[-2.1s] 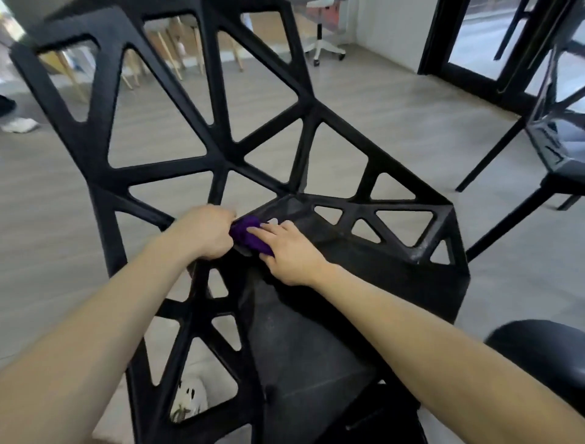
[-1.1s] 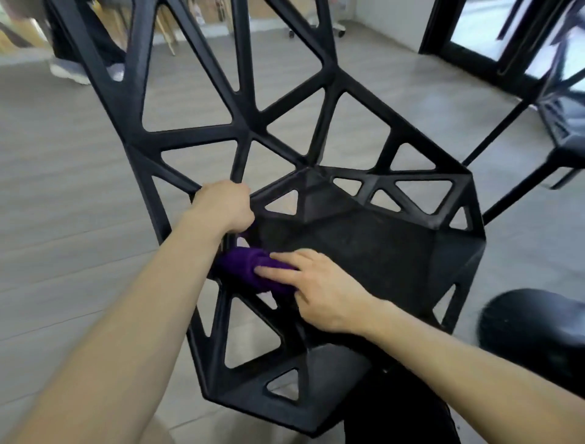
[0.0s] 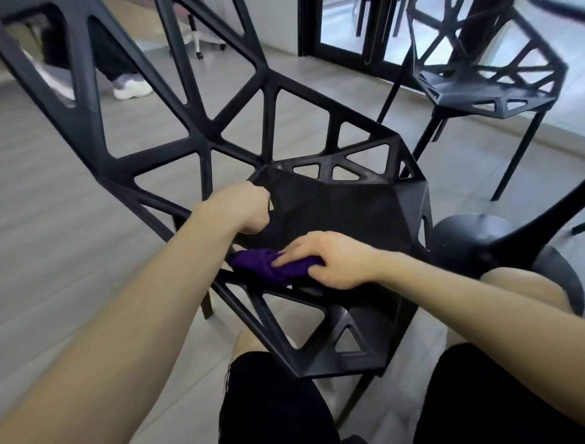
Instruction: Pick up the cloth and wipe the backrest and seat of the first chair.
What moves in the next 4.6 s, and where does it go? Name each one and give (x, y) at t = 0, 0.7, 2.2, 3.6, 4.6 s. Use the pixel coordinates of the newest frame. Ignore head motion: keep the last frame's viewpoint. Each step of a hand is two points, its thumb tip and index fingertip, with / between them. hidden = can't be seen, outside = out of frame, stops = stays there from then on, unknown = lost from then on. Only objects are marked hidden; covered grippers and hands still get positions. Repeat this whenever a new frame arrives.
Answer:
purple and gray cloth: (272, 265) (307, 191) (261, 7) (256, 120) (222, 188)
black lattice chair: (265, 197) (254, 202) (244, 175) (252, 173) (259, 168)
left hand: (253, 210)/(261, 205) (285, 187)/(290, 172) (224, 135)/(218, 129) (159, 168)/(173, 160) (168, 207)/(183, 212)
right hand: (314, 269)/(274, 264) (302, 162)/(305, 162) (239, 76)/(236, 30) (227, 137)/(227, 122) (246, 188)/(226, 172)

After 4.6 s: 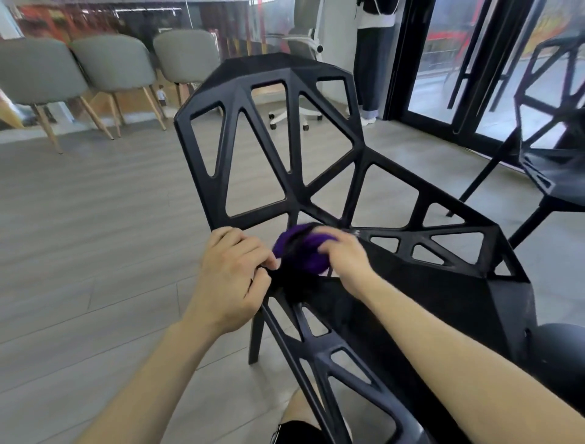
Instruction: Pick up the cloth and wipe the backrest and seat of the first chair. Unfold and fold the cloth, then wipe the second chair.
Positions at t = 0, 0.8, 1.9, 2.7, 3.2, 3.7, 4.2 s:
purple and gray cloth: (302, 249) (268, 182) (374, 306) outside hidden hidden hidden
black lattice chair: (347, 247) (340, 259) (411, 172) (582, 164) hidden hidden hidden
left hand: (258, 267)/(268, 272) (261, 294)/(260, 253) (306, 393)/(253, 328) outside outside unknown
right hand: (324, 253)/(308, 235) (284, 250)/(251, 210) (357, 305)/(333, 297) outside unknown

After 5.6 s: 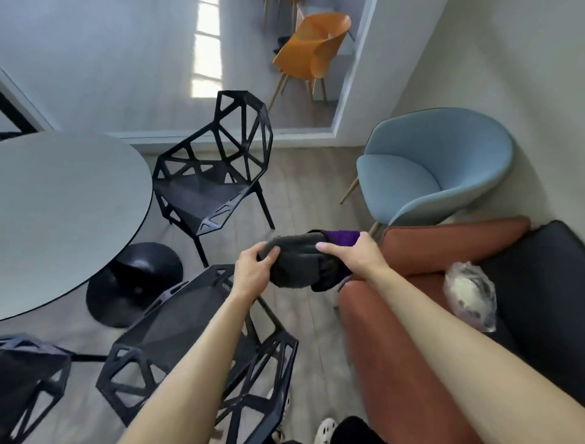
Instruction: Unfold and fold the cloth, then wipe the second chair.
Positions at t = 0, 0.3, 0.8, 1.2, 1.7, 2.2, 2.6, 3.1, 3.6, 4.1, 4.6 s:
purple and gray cloth: (309, 259) (295, 247) (255, 156) (232, 188) (192, 167) (160, 199) (143, 251) (213, 264) (216, 262) (247, 296) (189, 422)
left hand: (277, 247)/(282, 246) (255, 228)/(245, 221) (181, 181)/(199, 171) (154, 211)/(139, 188) (97, 194)/(113, 178) (127, 255)/(131, 240) (122, 339)/(99, 338) (228, 285)/(224, 265) (222, 286)/(205, 270) (248, 319)/(224, 329) (308, 440)/outside
right hand: (320, 243)/(336, 243) (338, 230)/(339, 237) (309, 144)/(307, 137) (282, 146)/(273, 144) (208, 104)/(202, 113) (142, 147)/(139, 152) (103, 193)/(124, 203) (123, 264)/(127, 267) (205, 265)/(180, 288) (253, 306)/(239, 315) (197, 442)/(202, 441)

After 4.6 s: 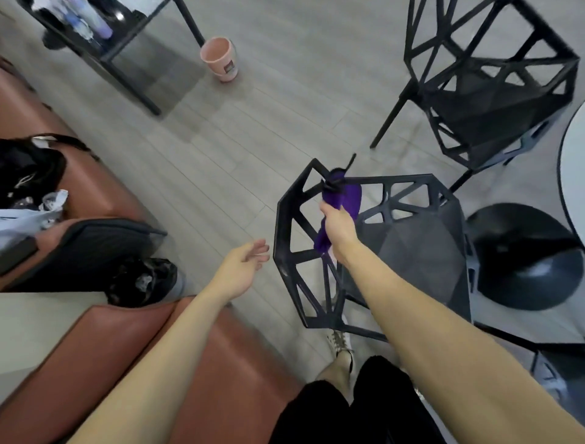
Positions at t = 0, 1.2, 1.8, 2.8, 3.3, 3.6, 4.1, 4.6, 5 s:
purple and gray cloth: (338, 206) (292, 275) (318, 302) (308, 255) (315, 295) (331, 310) (338, 324) (334, 275) (346, 271)
black lattice chair: (379, 252) (379, 252) (379, 252) (379, 252) (379, 252) (379, 252) (379, 252) (379, 252) (362, 246)
left hand: (247, 264)/(259, 249) (244, 262)/(278, 230) (254, 270)/(275, 226) (259, 275)/(278, 223) (295, 283)/(273, 223) (295, 277)/(271, 226) (279, 249)/(265, 230) (275, 252)/(263, 229) (283, 225)/(273, 218)
right hand: (320, 201)/(320, 206) (288, 318)/(285, 281) (318, 320)/(315, 316) (292, 282)/(290, 261) (305, 326)/(302, 299) (336, 337)/(333, 329) (324, 346)/(327, 322) (326, 286)/(320, 291) (350, 265)/(344, 277)

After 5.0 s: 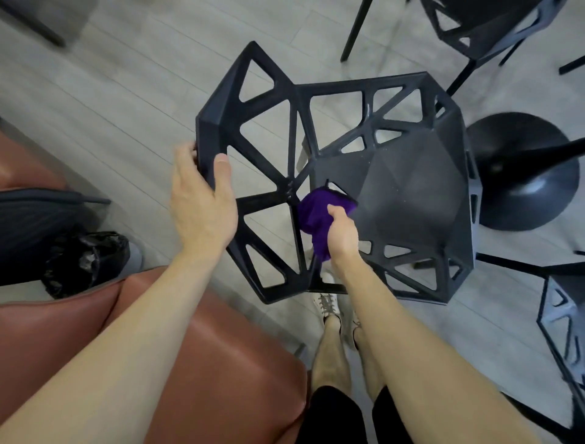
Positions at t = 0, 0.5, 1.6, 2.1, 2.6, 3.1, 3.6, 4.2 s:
purple and gray cloth: (322, 216) (299, 196) (279, 175) (297, 174) (302, 88) (298, 83) (261, 51) (251, 107)
left hand: (211, 157)/(199, 149) (200, 174)/(189, 134) (201, 173)/(190, 132) (208, 170)/(191, 132) (211, 132)/(203, 102) (222, 159)/(207, 107) (249, 168)/(186, 85) (251, 221)/(185, 118)
right hand: (326, 207)/(320, 223) (280, 203)/(276, 210) (280, 155)/(272, 165) (305, 162)/(300, 170) (277, 62)/(280, 89) (276, 63)/(283, 85) (251, 42)/(246, 79) (241, 134)/(233, 139)

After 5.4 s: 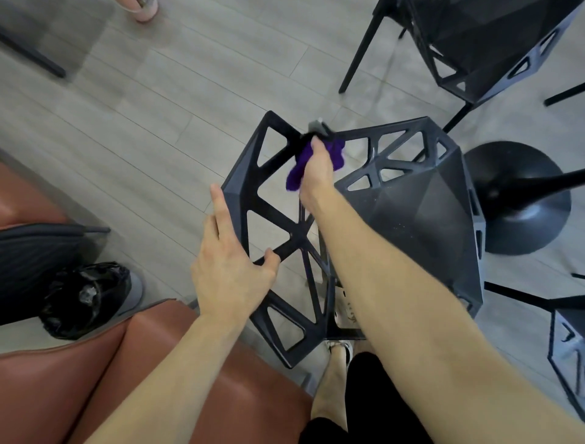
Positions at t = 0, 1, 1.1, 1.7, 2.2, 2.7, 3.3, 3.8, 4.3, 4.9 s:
purple and gray cloth: (315, 158) (414, 273) (419, 275) (342, 322) (349, 328) (426, 331) (381, 334) (387, 327) (334, 280) (356, 300)
black lattice chair: (356, 229) (356, 229) (356, 229) (345, 241) (348, 239) (347, 236) (321, 234) (325, 240) stops
left hand: (273, 251)/(213, 186) (282, 264)/(258, 217) (315, 318)/(299, 269) (300, 332)/(288, 319) (309, 327)/(290, 306) (397, 341)/(369, 313) (345, 341)/(317, 303) (316, 334)/(284, 335) (305, 327)/(274, 322) (301, 323)/(270, 322)
right hand: (304, 143)/(297, 149) (414, 283)/(409, 298) (419, 296)/(414, 304) (332, 343)/(326, 311) (346, 348)/(335, 317) (444, 376)/(428, 339) (406, 372)/(380, 342) (385, 329)/(378, 300) (314, 280)/(300, 265) (384, 301)/(362, 291)

